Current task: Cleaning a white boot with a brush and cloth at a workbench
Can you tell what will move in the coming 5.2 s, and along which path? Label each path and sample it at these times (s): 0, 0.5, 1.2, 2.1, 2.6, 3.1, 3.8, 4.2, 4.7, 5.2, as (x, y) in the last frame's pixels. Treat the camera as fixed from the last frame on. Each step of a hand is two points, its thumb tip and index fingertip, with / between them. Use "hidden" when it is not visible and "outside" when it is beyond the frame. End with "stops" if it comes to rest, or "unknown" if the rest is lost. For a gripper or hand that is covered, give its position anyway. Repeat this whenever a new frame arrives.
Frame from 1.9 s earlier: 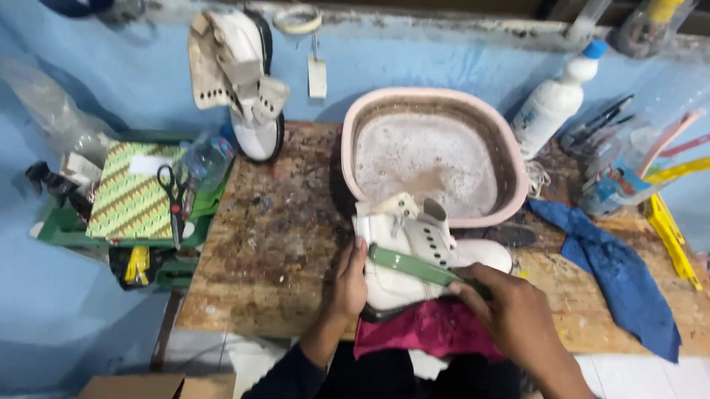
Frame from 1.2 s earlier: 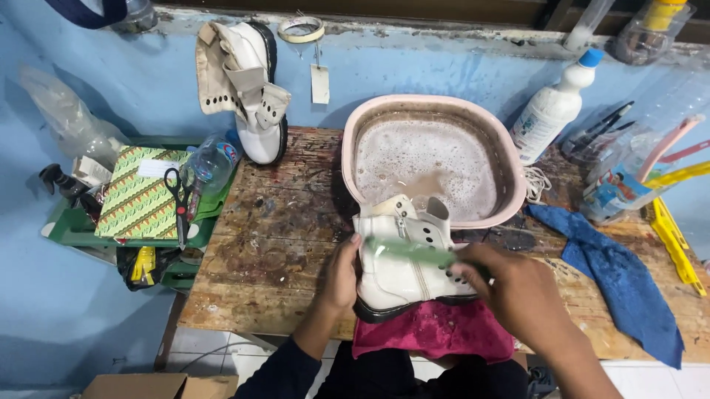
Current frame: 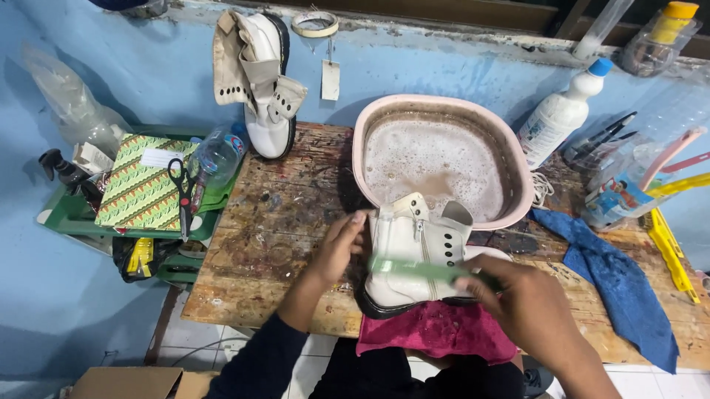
white boot with black sole: (420, 257) (425, 257) (436, 264) (430, 264) (439, 267) (438, 262) (430, 267) (430, 266) (429, 262) (425, 267)
green scrub brush: (428, 270) (428, 274) (434, 303) (477, 274) (490, 252) (490, 303) (478, 298) (498, 301) (498, 288) (463, 268)
left hand: (359, 220)/(372, 220) (393, 231)/(396, 231) (389, 251)/(385, 260) (379, 248)/(394, 237) (404, 262)/(409, 231) (397, 255)/(399, 222) (386, 256)/(388, 229) stops
right hand: (463, 279)/(468, 268) (450, 307)/(449, 291) (464, 320)/(468, 309) (513, 289)/(515, 277) (525, 276)/(526, 265) (517, 310)/(518, 298) (511, 317)/(509, 305) (517, 321)/(515, 312) (518, 312)/(516, 303) (489, 288)/(489, 277)

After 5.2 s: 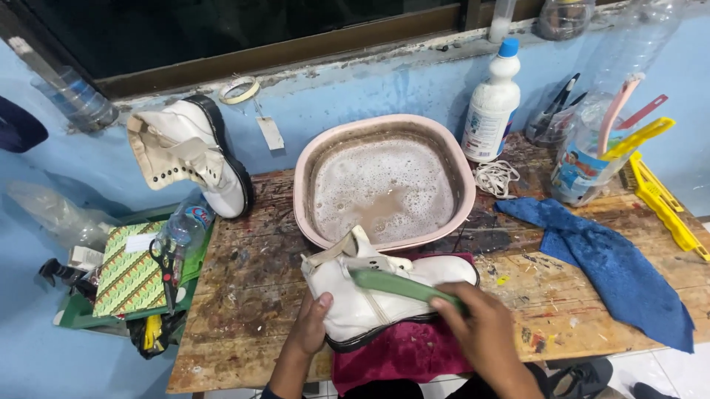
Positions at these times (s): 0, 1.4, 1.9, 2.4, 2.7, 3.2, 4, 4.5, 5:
green scrub brush: (407, 288) (407, 264) (412, 253) (421, 314) (410, 324) (431, 326) (472, 318) (475, 303) (408, 324)
left hand: (328, 293)/(338, 265) (327, 291)/(340, 264) (330, 290)/(339, 268) (330, 296)/(338, 273) (332, 296)/(348, 284) (326, 282)/(341, 270) (328, 281)/(342, 269) (334, 284)/(346, 278) (331, 284)/(345, 276)
right hand: (435, 304)/(436, 292) (432, 270)/(438, 257) (444, 268)/(449, 257) (453, 308)/(450, 298) (445, 325)/(445, 310) (450, 337)/(454, 321) (492, 334)/(498, 323) (504, 326)/(504, 313) (440, 332)/(444, 317)

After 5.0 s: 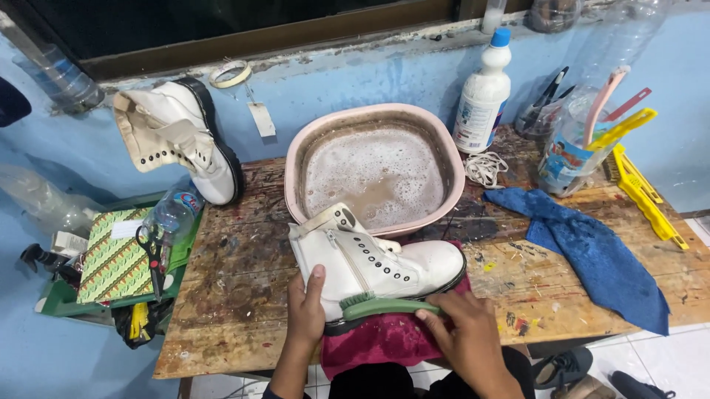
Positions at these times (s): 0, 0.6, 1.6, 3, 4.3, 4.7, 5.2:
green scrub brush: (395, 307) (433, 287) (456, 301) (360, 281) (420, 303) (471, 302) (449, 303)
left hand: (319, 267)/(333, 260) (320, 272)/(335, 262) (320, 277)/(335, 280) (297, 282)/(315, 292) (295, 286)/(319, 276) (326, 286)/(332, 275) (328, 274)/(337, 276)
right hand: (425, 314)/(429, 300) (459, 307)/(462, 297) (477, 314)/(483, 311) (392, 286)/(395, 284) (454, 310)/(451, 306) (489, 319)/(483, 314) (480, 314)/(482, 311)

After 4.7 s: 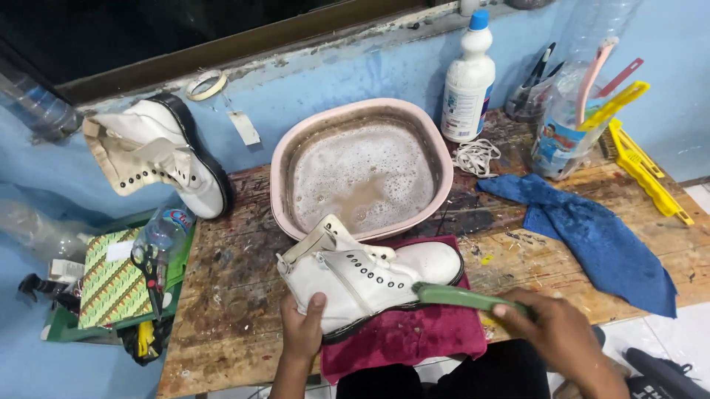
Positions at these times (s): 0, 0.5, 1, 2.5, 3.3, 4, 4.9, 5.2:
green scrub brush: (468, 298) (445, 302) (461, 303) (478, 278) (463, 288) (478, 277) (458, 270) (464, 259)
left hand: (317, 295)/(325, 281) (318, 283)/(329, 282) (319, 282)/(329, 286) (317, 287)/(327, 288) (314, 287)/(323, 291) (319, 288)/(329, 295) (317, 292)/(326, 289) (318, 300)/(323, 289)
right hand: (487, 315)/(482, 310) (476, 312)/(480, 307) (484, 310)/(487, 303) (486, 284)/(493, 271) (483, 293)/(489, 272) (486, 284)/(493, 270) (471, 269)/(475, 265) (483, 251)/(500, 260)

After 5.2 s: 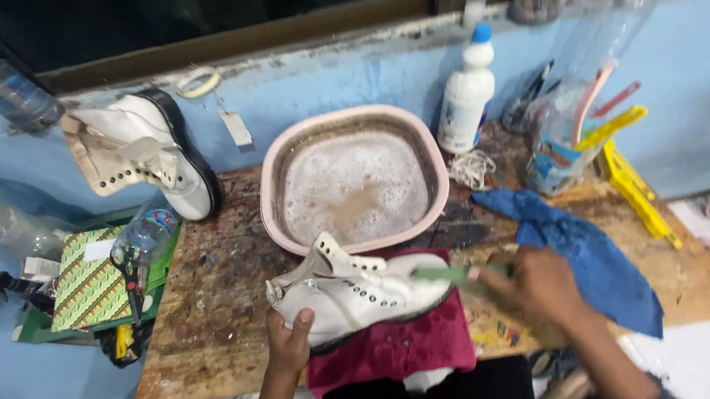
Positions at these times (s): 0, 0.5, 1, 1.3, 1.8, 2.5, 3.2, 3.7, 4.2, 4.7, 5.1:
green scrub brush: (457, 273) (467, 250) (446, 285) (460, 268) (463, 266) (459, 272) (452, 274) (460, 290) (469, 289) (457, 297) (477, 225)
right hand: (477, 266)/(493, 276) (472, 258)/(484, 257) (466, 276)/(476, 271) (480, 274)/(497, 269) (478, 279)/(504, 292) (474, 280)/(488, 290) (470, 271)/(497, 290) (482, 278)/(489, 296) (485, 288)/(485, 273) (469, 293)/(472, 283) (489, 228)/(506, 243)

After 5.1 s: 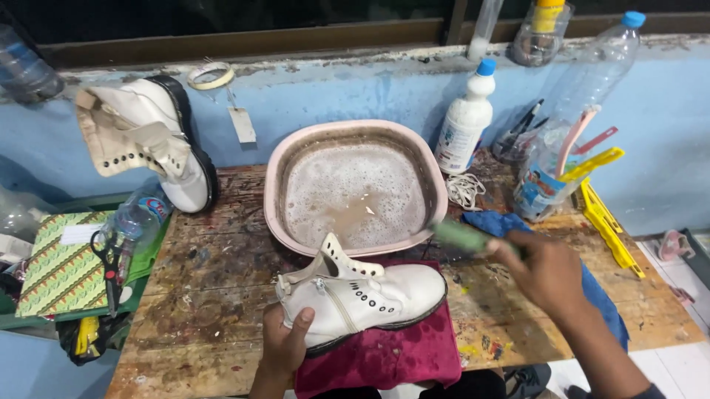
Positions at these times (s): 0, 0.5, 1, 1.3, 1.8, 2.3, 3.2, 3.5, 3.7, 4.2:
green scrub brush: (475, 241) (392, 211) (394, 197) (403, 189) (405, 189) (422, 161) (593, 131) (576, 168) (565, 167) hidden
right hand: (486, 244)/(499, 260) (396, 204)/(420, 195) (403, 192)/(428, 185) (415, 186)/(440, 185) (417, 197)/(435, 190) (435, 179)/(446, 170) (621, 140)/(630, 129) (603, 155)/(596, 156) (576, 153)/(579, 156) (581, 156)/(578, 163)

